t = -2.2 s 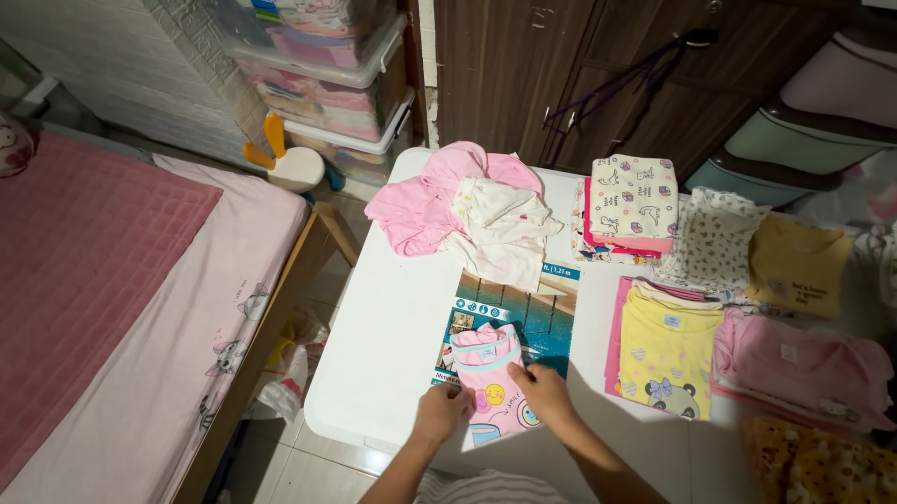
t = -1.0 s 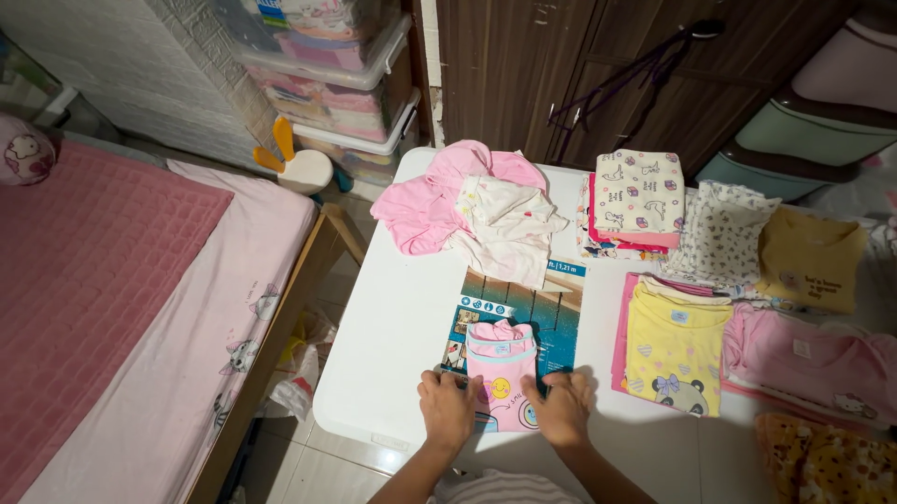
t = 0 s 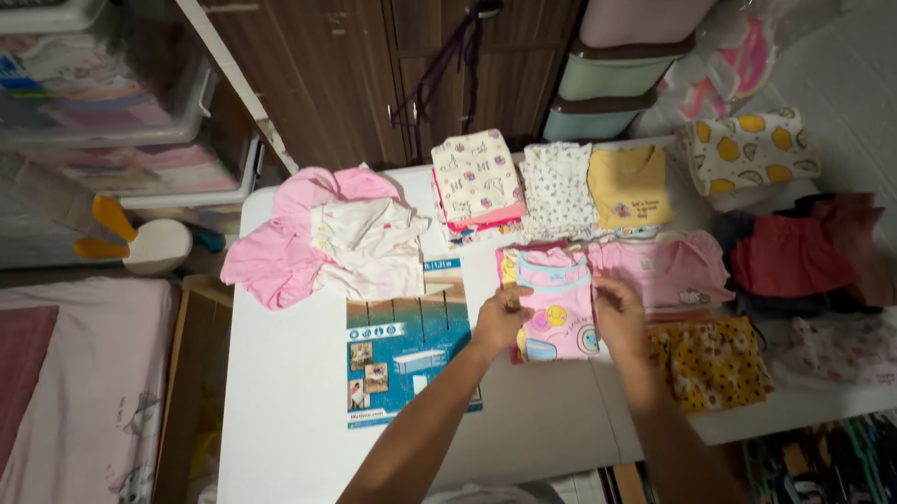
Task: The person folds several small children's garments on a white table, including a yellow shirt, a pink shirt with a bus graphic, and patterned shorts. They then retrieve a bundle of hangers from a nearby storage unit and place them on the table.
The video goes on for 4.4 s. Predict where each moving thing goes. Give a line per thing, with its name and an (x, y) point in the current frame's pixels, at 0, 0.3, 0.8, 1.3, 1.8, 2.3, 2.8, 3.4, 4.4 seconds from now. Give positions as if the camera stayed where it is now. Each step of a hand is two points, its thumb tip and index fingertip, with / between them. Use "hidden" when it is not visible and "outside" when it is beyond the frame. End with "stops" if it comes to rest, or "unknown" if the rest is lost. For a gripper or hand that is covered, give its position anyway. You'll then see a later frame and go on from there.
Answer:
pink smiley-print shirt with blue trim: (556, 307) (551, 296) (526, 322) stops
white fruit-print shorts: (367, 230) (367, 230) (375, 243) (407, 287) (423, 352) (418, 345) (424, 408) (400, 277) (341, 342)
left hand: (531, 315)/(531, 296) (522, 316)/(532, 306) (327, 241)/(307, 244) (421, 371)/(424, 344) (412, 356)/(410, 354) (374, 393)/(378, 377) (431, 461)/(450, 415) (349, 366)/(367, 349) (332, 358)/(315, 347)
right hand: (596, 301)/(595, 281) (525, 317)/(530, 287) (511, 327)/(521, 294) (448, 332)/(459, 305) (446, 363)/(442, 349) (467, 376)/(449, 370) (451, 370)/(441, 351) (446, 296)/(445, 292) (409, 329)/(399, 318)

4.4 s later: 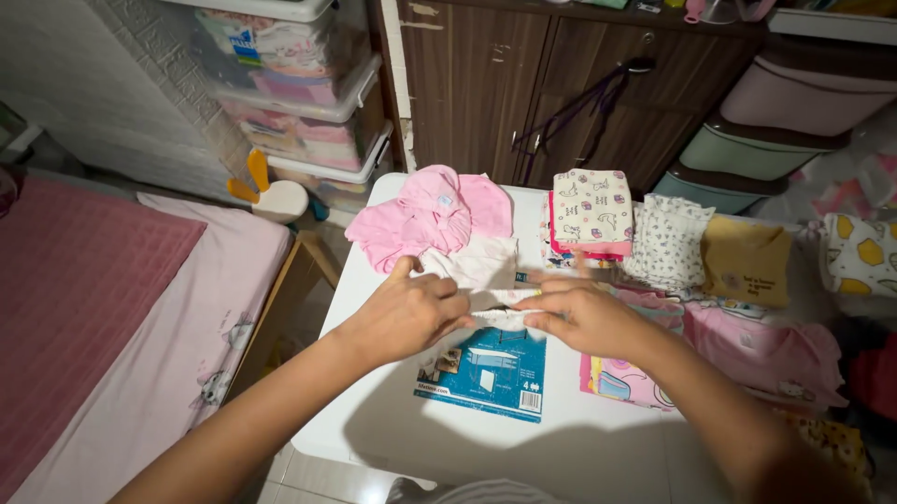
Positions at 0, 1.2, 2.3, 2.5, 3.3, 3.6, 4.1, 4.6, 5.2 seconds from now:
white fruit-print shorts: (493, 308) (438, 342) (486, 357) (491, 305) (504, 412) (497, 311) (487, 345) (488, 345) (504, 339)
left hand: (466, 324)/(453, 310) (387, 366)/(358, 348) (461, 353)/(453, 334) (465, 291)/(458, 271) (442, 410)/(448, 395) (439, 327)/(445, 308) (424, 394)/(427, 393) (457, 356)/(448, 357) (465, 431)/(464, 398)
right hand: (529, 322)/(520, 310) (525, 348)/(542, 359) (544, 337)/(542, 323) (552, 290)/(538, 281) (579, 399)/(570, 388) (558, 330)/(546, 306) (542, 394)/(540, 376) (521, 357)/(532, 355) (538, 464)/(535, 416)

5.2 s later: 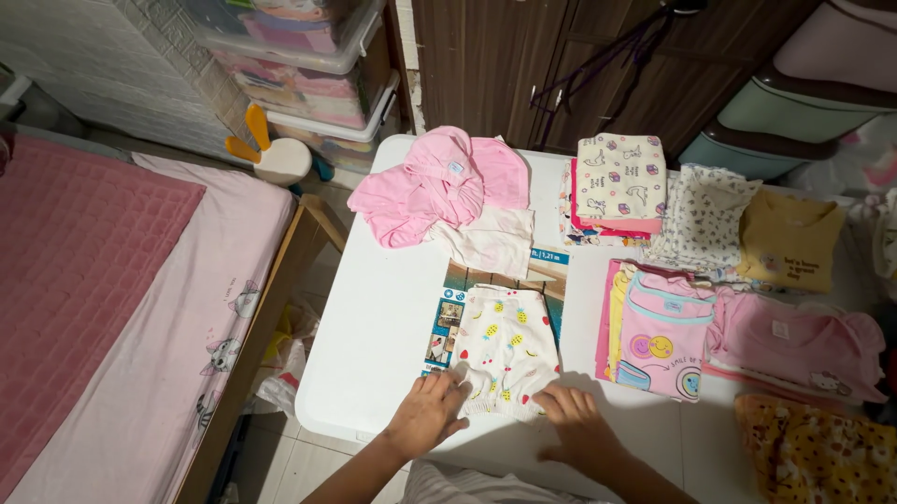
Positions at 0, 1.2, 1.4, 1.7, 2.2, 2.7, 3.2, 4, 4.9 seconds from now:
white fruit-print shorts: (505, 350) (506, 332) (516, 330) (562, 330) (538, 341) stops
white shorts with pink and orange dots: (491, 241) (491, 241) (491, 241) (491, 253) (485, 183) (397, 299) (405, 332) (446, 356) (431, 461)
left hand: (466, 418)/(465, 385) (455, 318)/(442, 322) (449, 296)/(440, 291) (495, 290)/(495, 273) (430, 176)/(429, 170) (429, 365)/(423, 332) (441, 366)/(439, 364) (411, 322)/(444, 319) (408, 374)/(436, 374)
right hand: (540, 450)/(537, 402) (477, 361)/(484, 342) (468, 377)/(467, 344) (509, 382)/(503, 347) (543, 295)/(527, 300) (476, 318)/(471, 310) (445, 348)/(449, 333) (478, 333)/(486, 303) (502, 389)/(490, 380)

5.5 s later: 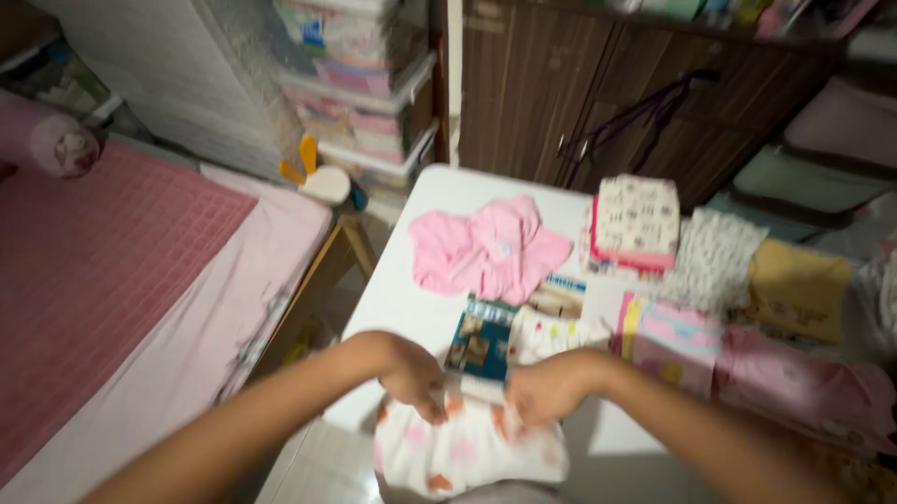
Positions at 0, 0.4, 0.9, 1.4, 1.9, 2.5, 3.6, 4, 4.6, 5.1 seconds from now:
white shorts with pink and orange dots: (469, 445) (468, 338) (482, 361) (468, 389) (451, 304) (453, 323) (460, 378) (461, 383) (455, 373) (457, 368)
left hand: (439, 424)/(451, 404) (464, 340)/(447, 341) (452, 306)/(453, 278) (439, 393)/(427, 387) (420, 321)/(402, 303) (407, 412)/(419, 386) (419, 380)/(407, 378) (425, 387)/(428, 370) (415, 384)/(427, 363) (408, 395)/(416, 393)
right hand: (508, 385)/(511, 384) (511, 343)/(500, 327) (526, 293)/(537, 291) (513, 371)/(520, 361) (511, 309)/(499, 296) (510, 390)/(513, 382) (504, 372)/(507, 362) (511, 388)/(500, 345) (504, 403)/(481, 384) (506, 385)/(502, 384)

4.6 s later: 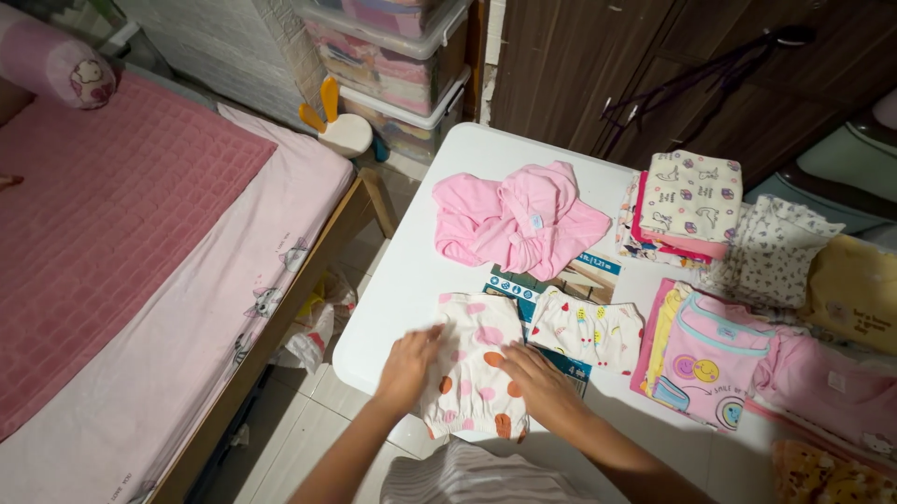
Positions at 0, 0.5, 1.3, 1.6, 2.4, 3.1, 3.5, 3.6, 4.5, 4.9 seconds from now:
white shorts with pink and orange dots: (476, 364) (479, 356) (584, 316) (618, 305) (611, 350) stops
plain pink shorts: (544, 217) (544, 217) (544, 217) (544, 217) (561, 216) (511, 276) (513, 362) (479, 349) (486, 414) (484, 470)
left hand: (430, 363)/(443, 343) (423, 373)/(430, 370) (520, 328)/(502, 325) (537, 325)/(523, 325) (518, 226)/(521, 215) (468, 240)/(470, 245) (501, 318)/(521, 329) (513, 366)/(521, 364) (419, 321)/(425, 306) (413, 303)/(414, 307)
right hand: (520, 387)/(497, 367) (522, 369)/(518, 367) (601, 336)/(619, 321) (572, 335)/(583, 320) (543, 366)/(551, 346) (553, 256)/(551, 240) (515, 261)/(519, 246) (492, 320)/(483, 307) (549, 342)/(545, 315) (568, 316)/(555, 315)

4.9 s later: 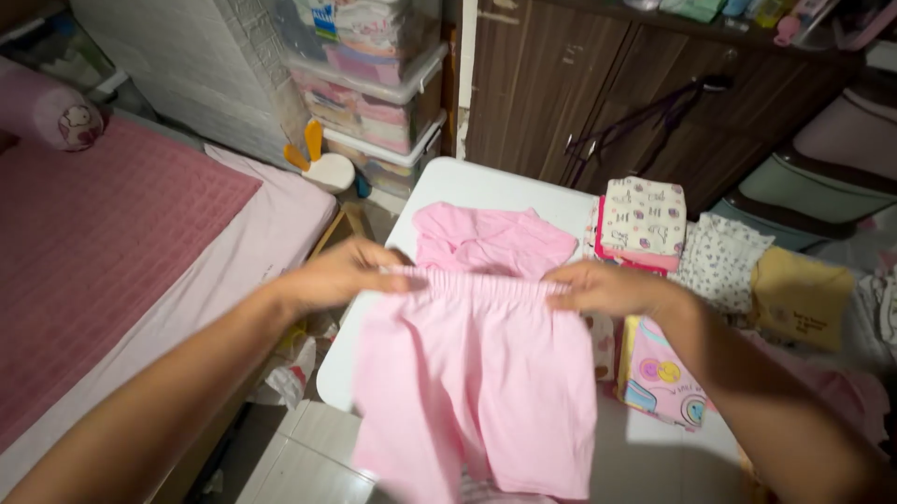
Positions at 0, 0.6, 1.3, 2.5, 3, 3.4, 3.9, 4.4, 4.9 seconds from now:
plain pink shorts: (476, 378) (455, 417) (468, 318) (465, 330) (480, 374) (474, 362) (573, 312) (594, 307) (608, 306)
plain pink garment: (489, 241) (489, 241) (489, 241) (489, 241) (489, 241) (489, 241) (489, 241) (489, 241) (571, 169)
left hand: (407, 301)/(408, 307) (392, 361)/(386, 352) (407, 290)/(406, 273) (438, 404)/(460, 383) (451, 440)/(470, 414) (450, 370)/(412, 359) (524, 329)/(504, 325) (528, 336)/(525, 335) (519, 271)/(508, 274)
right hand: (552, 316)/(540, 317) (530, 359)/(528, 359) (545, 282)/(540, 268) (500, 402)/(495, 387) (510, 446)/(508, 424) (499, 369)/(522, 364) (595, 342)/(615, 330) (543, 345)/(551, 313) (540, 350)/(546, 320)

